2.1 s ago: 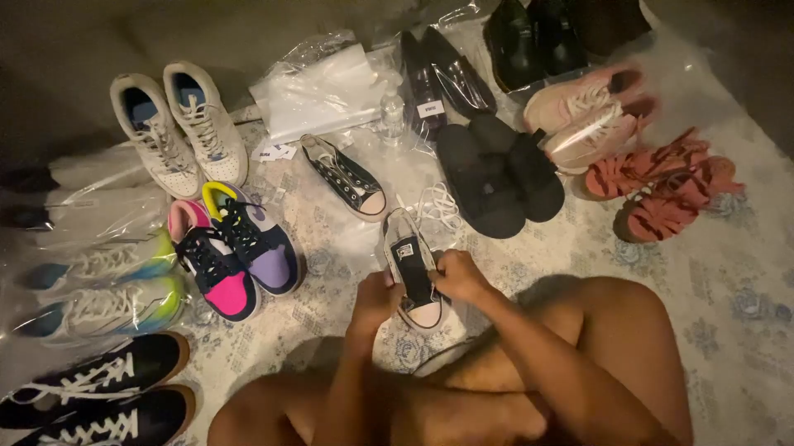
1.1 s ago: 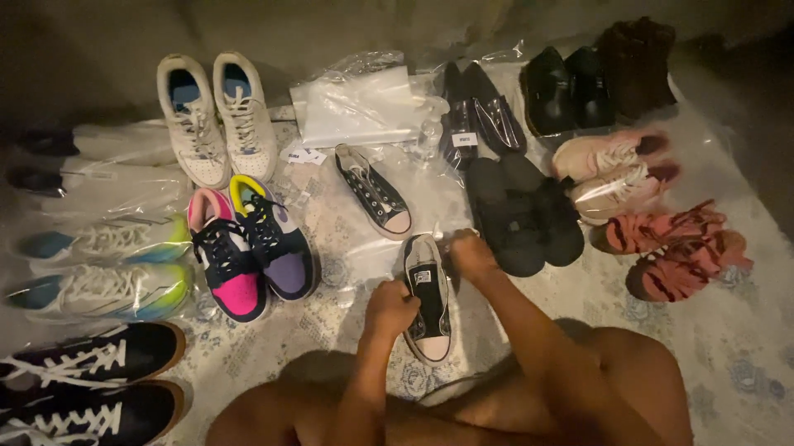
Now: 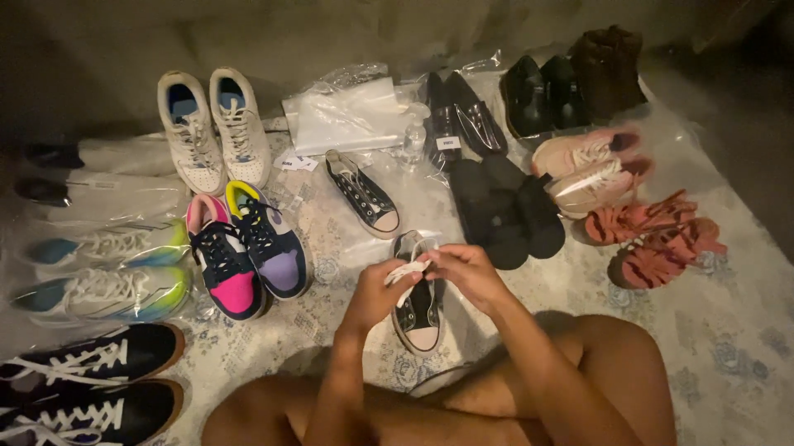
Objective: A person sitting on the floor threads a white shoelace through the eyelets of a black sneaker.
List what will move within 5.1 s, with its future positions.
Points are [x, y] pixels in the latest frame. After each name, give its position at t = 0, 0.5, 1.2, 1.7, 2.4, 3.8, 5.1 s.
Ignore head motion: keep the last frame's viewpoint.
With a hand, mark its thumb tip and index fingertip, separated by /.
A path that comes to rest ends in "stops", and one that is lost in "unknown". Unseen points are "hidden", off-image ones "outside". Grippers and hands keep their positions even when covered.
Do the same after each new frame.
white shoelace: [411, 271] [408, 267] [412, 263] [414, 277] [393, 263] [391, 282] [407, 281]
left hand: [420, 278]/[416, 274] [391, 293]/[388, 237] [374, 253]/[381, 251] [351, 273]/[330, 240] [335, 249]/[343, 248] [363, 264]/[368, 282] [342, 272]/[343, 281]
right hand: [435, 254]/[430, 256] [448, 255]/[437, 266] [456, 269]/[453, 285] [483, 254]/[474, 268] [456, 273]/[453, 288] [470, 271]/[466, 282] [503, 283]/[509, 292]

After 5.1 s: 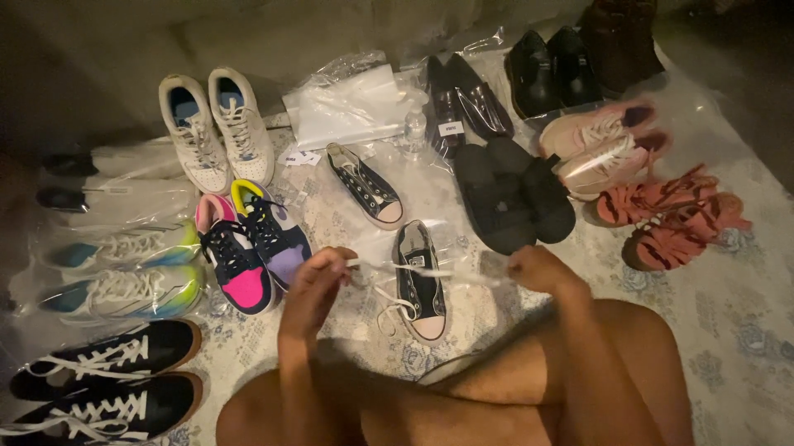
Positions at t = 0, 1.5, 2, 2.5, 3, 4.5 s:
white shoelace: [409, 270] [432, 291] [422, 280] [435, 263] [406, 285] [410, 260]
left hand: [342, 263]/[343, 273] [400, 279]/[406, 286] [409, 278]/[408, 296] [336, 264]/[334, 277] [385, 273]/[386, 285] [361, 247]/[360, 239]
right hand: [509, 267]/[516, 277] [458, 265]/[444, 246] [434, 279]/[435, 287] [520, 257]/[520, 261] [416, 299]/[401, 280] [462, 277]/[460, 280]

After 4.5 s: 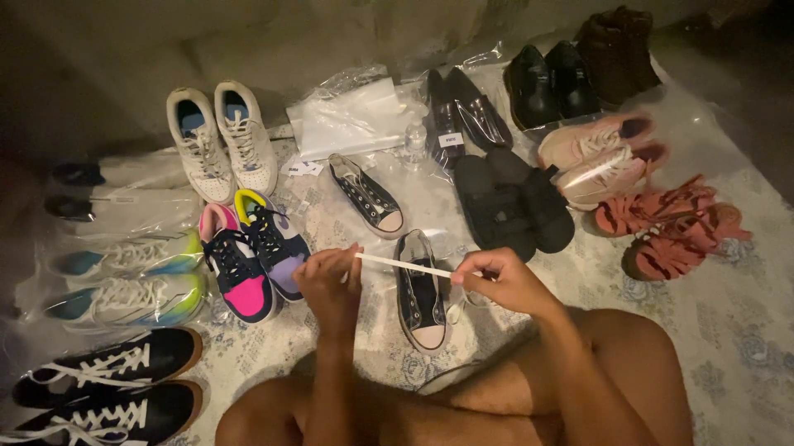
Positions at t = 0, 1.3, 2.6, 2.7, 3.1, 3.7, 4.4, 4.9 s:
white shoelace: [409, 266] [428, 280] [421, 286] [422, 282] [421, 265] [442, 278] [413, 280] [405, 262]
left hand: [361, 253]/[360, 245] [383, 288]/[384, 297] [416, 288]/[421, 286] [411, 285]/[413, 282] [386, 259]/[391, 265] [336, 270]/[332, 267] [373, 266]/[385, 284] [320, 274]/[316, 280]
right hand: [461, 283]/[459, 287] [478, 277]/[473, 280] [428, 287]/[427, 296] [432, 285]/[437, 299] [455, 269]/[452, 279] [481, 264]/[478, 273] [445, 285]/[444, 297] [464, 257]/[463, 271]

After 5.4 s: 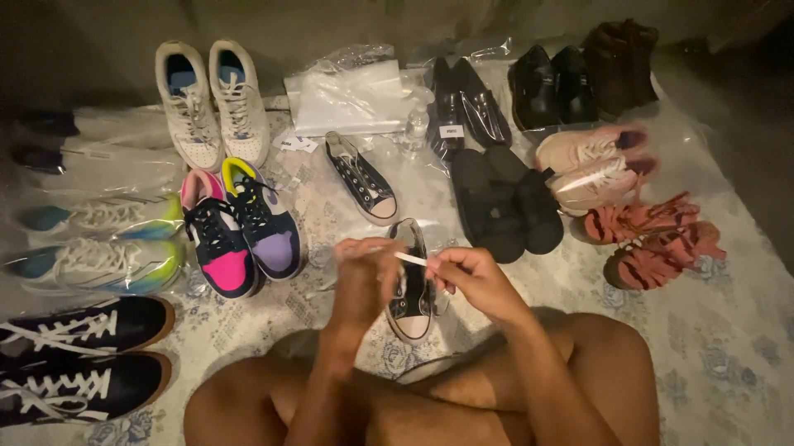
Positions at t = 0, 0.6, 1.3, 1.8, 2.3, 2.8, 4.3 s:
white shoelace: [412, 259] [385, 246] [411, 257] [383, 241] [384, 243] [396, 243] [396, 296]
left hand: [399, 260]/[402, 275] [286, 236]/[284, 231] [390, 252]/[400, 256] [301, 235]/[312, 225] [288, 231]/[294, 224] [255, 249]/[261, 249] [290, 325]/[290, 309]
right hand: [434, 265]/[432, 279] [501, 247]/[495, 261] [446, 269]/[442, 279] [481, 252]/[478, 263] [498, 256]/[501, 260] [554, 253]/[546, 249] [514, 273]/[513, 274]

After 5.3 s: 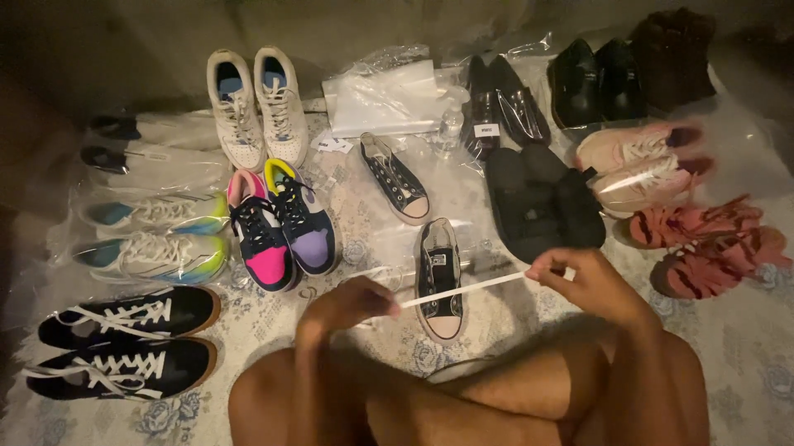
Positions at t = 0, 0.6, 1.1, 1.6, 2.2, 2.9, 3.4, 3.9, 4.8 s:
white shoelace: [457, 291] [374, 290] [446, 293] [419, 287] [361, 285] [363, 284] [359, 286] [356, 290] [369, 291]
left hand: [393, 311]/[395, 311] [473, 303]/[477, 302] [430, 296]/[427, 304] [337, 304]/[336, 311] [456, 302]/[455, 282] [460, 302]/[462, 302] [449, 291]/[447, 297] [452, 290]/[449, 292] [477, 329]/[473, 328]
right hand: [537, 278]/[534, 278] [475, 301]/[484, 306] [479, 293]/[484, 294] [513, 280]/[509, 280] [475, 299]/[484, 302] [478, 300]/[482, 304] [462, 301]/[456, 281] [459, 309]/[463, 287] [495, 275]/[485, 277]

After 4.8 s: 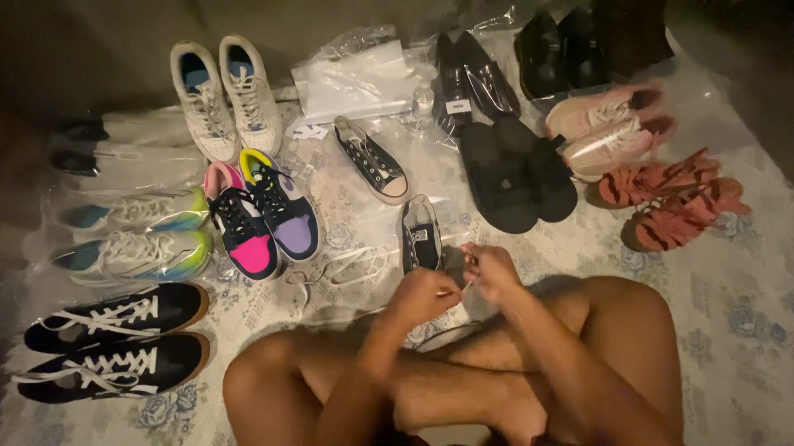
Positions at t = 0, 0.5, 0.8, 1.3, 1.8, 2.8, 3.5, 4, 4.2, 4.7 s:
white shoelace: [347, 270] [340, 269] [341, 270] [343, 270] [346, 270] [402, 263] [405, 261] [416, 280] [417, 270] [454, 247]
left hand: [456, 297]/[452, 296] [437, 281]/[435, 279] [434, 284]/[432, 279] [431, 279]/[433, 278] [429, 280]/[434, 278] [384, 260]/[387, 261] [383, 244]/[386, 244] [415, 242]/[421, 237] [407, 233]/[410, 231] [441, 242]/[447, 235]
right hand: [471, 244]/[461, 247] [461, 265]/[451, 259] [445, 282]/[441, 275] [444, 279]/[440, 273] [445, 273]/[439, 258] [439, 293]/[432, 263] [446, 279]/[441, 265] [442, 282]/[443, 264] [444, 288]/[440, 269] [444, 258]/[439, 255]

